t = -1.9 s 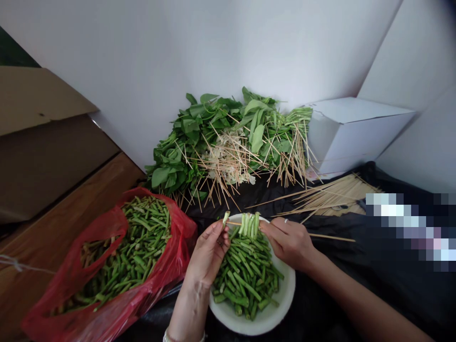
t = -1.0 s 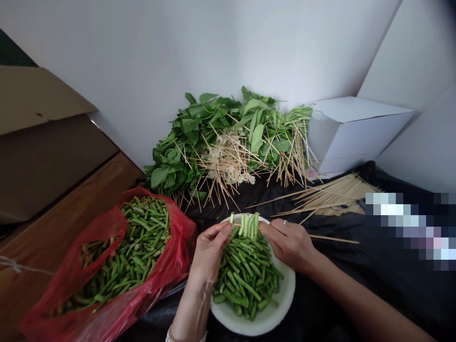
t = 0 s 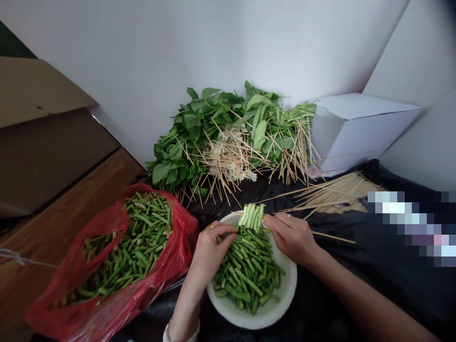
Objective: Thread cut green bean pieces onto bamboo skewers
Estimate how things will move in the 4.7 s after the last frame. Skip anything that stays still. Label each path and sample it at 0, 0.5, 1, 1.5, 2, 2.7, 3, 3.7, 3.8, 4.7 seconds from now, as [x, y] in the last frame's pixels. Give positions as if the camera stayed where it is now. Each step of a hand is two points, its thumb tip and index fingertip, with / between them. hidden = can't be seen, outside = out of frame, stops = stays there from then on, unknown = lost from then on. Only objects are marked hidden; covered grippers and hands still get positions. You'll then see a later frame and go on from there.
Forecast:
green bean piece: hidden hidden [223, 217] [224, 215] [228, 214] [239, 215] [240, 213] [239, 213] [238, 214] [237, 218]
left hand: [236, 234]/[240, 231] [250, 242]/[256, 240] [227, 223]/[226, 218] [227, 222]/[227, 217] [231, 221]/[227, 217] [235, 226]/[233, 220] [235, 231]/[237, 224] [223, 217]/[220, 211] [224, 218]/[222, 212] [230, 221]/[226, 216]

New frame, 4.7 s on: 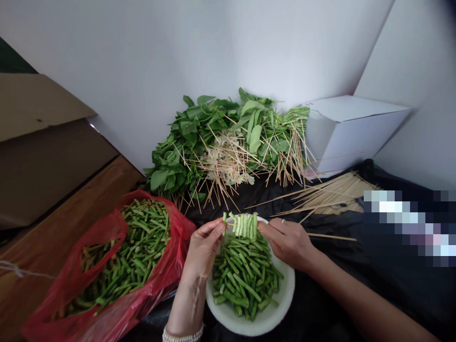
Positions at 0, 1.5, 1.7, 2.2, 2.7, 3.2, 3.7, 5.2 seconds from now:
bamboo skewer with green beans: [255, 227] [247, 227] [235, 223] [300, 130] [296, 127] [298, 132] stops
bamboo skewer: hidden hidden hidden hidden hidden hidden [320, 190] [268, 203]
green bean piece: [238, 225] [229, 221] [216, 218] hidden hidden hidden hidden hidden
green bean piece: [234, 222] [225, 219] [212, 216] hidden hidden hidden hidden hidden
green bean piece: [224, 223] [220, 220] [207, 217] hidden hidden hidden hidden hidden
left hand: [226, 226]/[223, 221] [230, 240]/[230, 237] [216, 234]/[217, 234] [229, 244]/[231, 238] [229, 245]/[234, 241] [232, 252]/[236, 245] [242, 276]/[243, 264] [244, 234]/[249, 233]
right hand: [269, 230]/[259, 228] [266, 242]/[256, 230] [296, 243]/[282, 239] [319, 160]/[310, 160] [303, 149]/[300, 135] [313, 156]/[305, 151] [325, 200]/[318, 205] [269, 207]/[256, 197]

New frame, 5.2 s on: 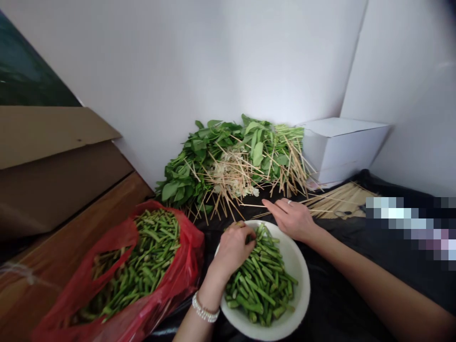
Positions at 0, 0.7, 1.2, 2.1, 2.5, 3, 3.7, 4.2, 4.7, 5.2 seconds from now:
bamboo skewer: [274, 208] [277, 208] [277, 209] [274, 217] [272, 219] [272, 221] [269, 230] [272, 219] [274, 215] [271, 222]
green bean piece: hidden [245, 222] [240, 218] [234, 221] [232, 221] [233, 221] [246, 227] [252, 217] [254, 212] [250, 221]
green bean piece: hidden hidden hidden hidden hidden hidden hidden hidden [244, 226] [233, 225]
left hand: [252, 242]/[257, 241] [244, 225]/[249, 223] [241, 223]/[241, 219] [234, 223]/[234, 216] [233, 223]/[231, 216] [235, 224]/[232, 217] [248, 236]/[245, 229] [254, 251]/[260, 246] [247, 232]/[246, 229] [233, 222]/[234, 215]
right hand: [275, 212]/[262, 203] [275, 211]/[266, 203] [276, 211]/[266, 203] [274, 220]/[263, 213] [273, 223]/[261, 216] [271, 225]/[259, 218] [265, 233]/[258, 227] [270, 222]/[261, 215] [273, 217]/[265, 211] [270, 225]/[260, 219]

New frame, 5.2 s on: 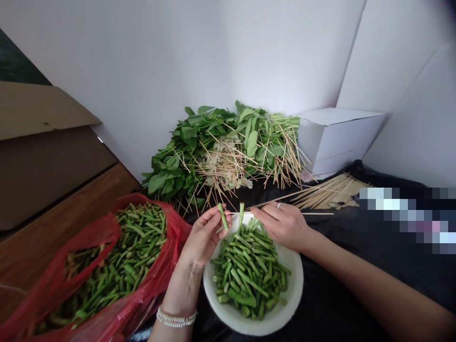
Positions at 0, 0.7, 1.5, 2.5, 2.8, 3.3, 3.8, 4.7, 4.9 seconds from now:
green bean piece: [223, 217] [222, 215] [225, 213] [240, 209] [241, 208] [240, 207] [238, 212] stops
left hand: [223, 214]/[225, 206] [222, 213]/[222, 206] [226, 214]/[225, 211] [243, 240]/[250, 235] [240, 233]/[251, 233] [224, 214]/[223, 209] [225, 215]/[222, 209] [223, 215]/[218, 210] [224, 216]/[218, 210]

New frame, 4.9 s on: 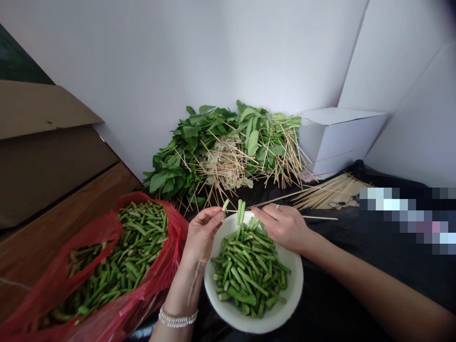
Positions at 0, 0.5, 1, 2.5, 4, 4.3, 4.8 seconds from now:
green bean piece: [243, 212] [241, 212] [237, 216] [252, 210] [250, 213] [248, 216] [255, 204]
green bean piece: [239, 211] [237, 211] [233, 215] [248, 209] [246, 213] [245, 216] [252, 203]
green bean piece: [224, 207] [226, 207] [229, 211] [245, 207] [243, 211] [242, 214] [248, 201]
thin green bean piece: hidden hidden hidden hidden [223, 211] [228, 213] [243, 200]
left hand: [224, 214]/[219, 209] [225, 213]/[223, 209] [230, 218]/[227, 214] [238, 241]/[245, 243] [225, 215]/[224, 210] [233, 219]/[232, 215] [250, 258]/[259, 251]
right hand: [263, 218]/[253, 210] [264, 216]/[252, 210] [263, 221]/[252, 214] [264, 213]/[255, 209] [264, 217]/[253, 212] [262, 220]/[252, 216] [269, 208]/[259, 204]

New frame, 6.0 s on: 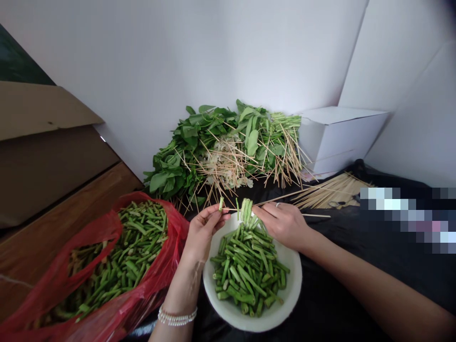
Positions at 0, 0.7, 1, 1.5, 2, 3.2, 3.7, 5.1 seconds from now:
green bean piece: [221, 205] [222, 208] [224, 210] [233, 214] [238, 205] [237, 207] [236, 209] [235, 215]
green bean piece: hidden hidden hidden hidden hidden [221, 211] [221, 211] [231, 215]
left hand: [222, 211]/[222, 206] [222, 212]/[219, 208] [226, 214]/[221, 210] [234, 220]/[232, 214] [233, 243]/[250, 242] [222, 213]/[221, 204] [221, 212]/[221, 205] [232, 218]/[224, 202]

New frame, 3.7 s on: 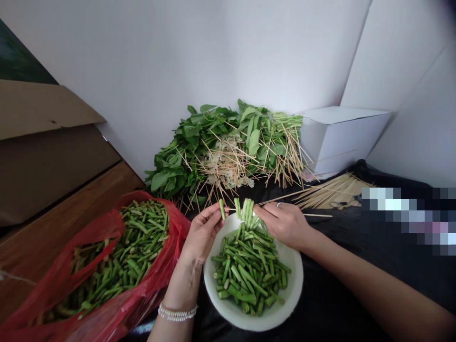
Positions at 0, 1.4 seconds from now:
green bean piece: [222, 210] [233, 214]
left hand: [222, 212]/[222, 204] [233, 217]/[225, 201]

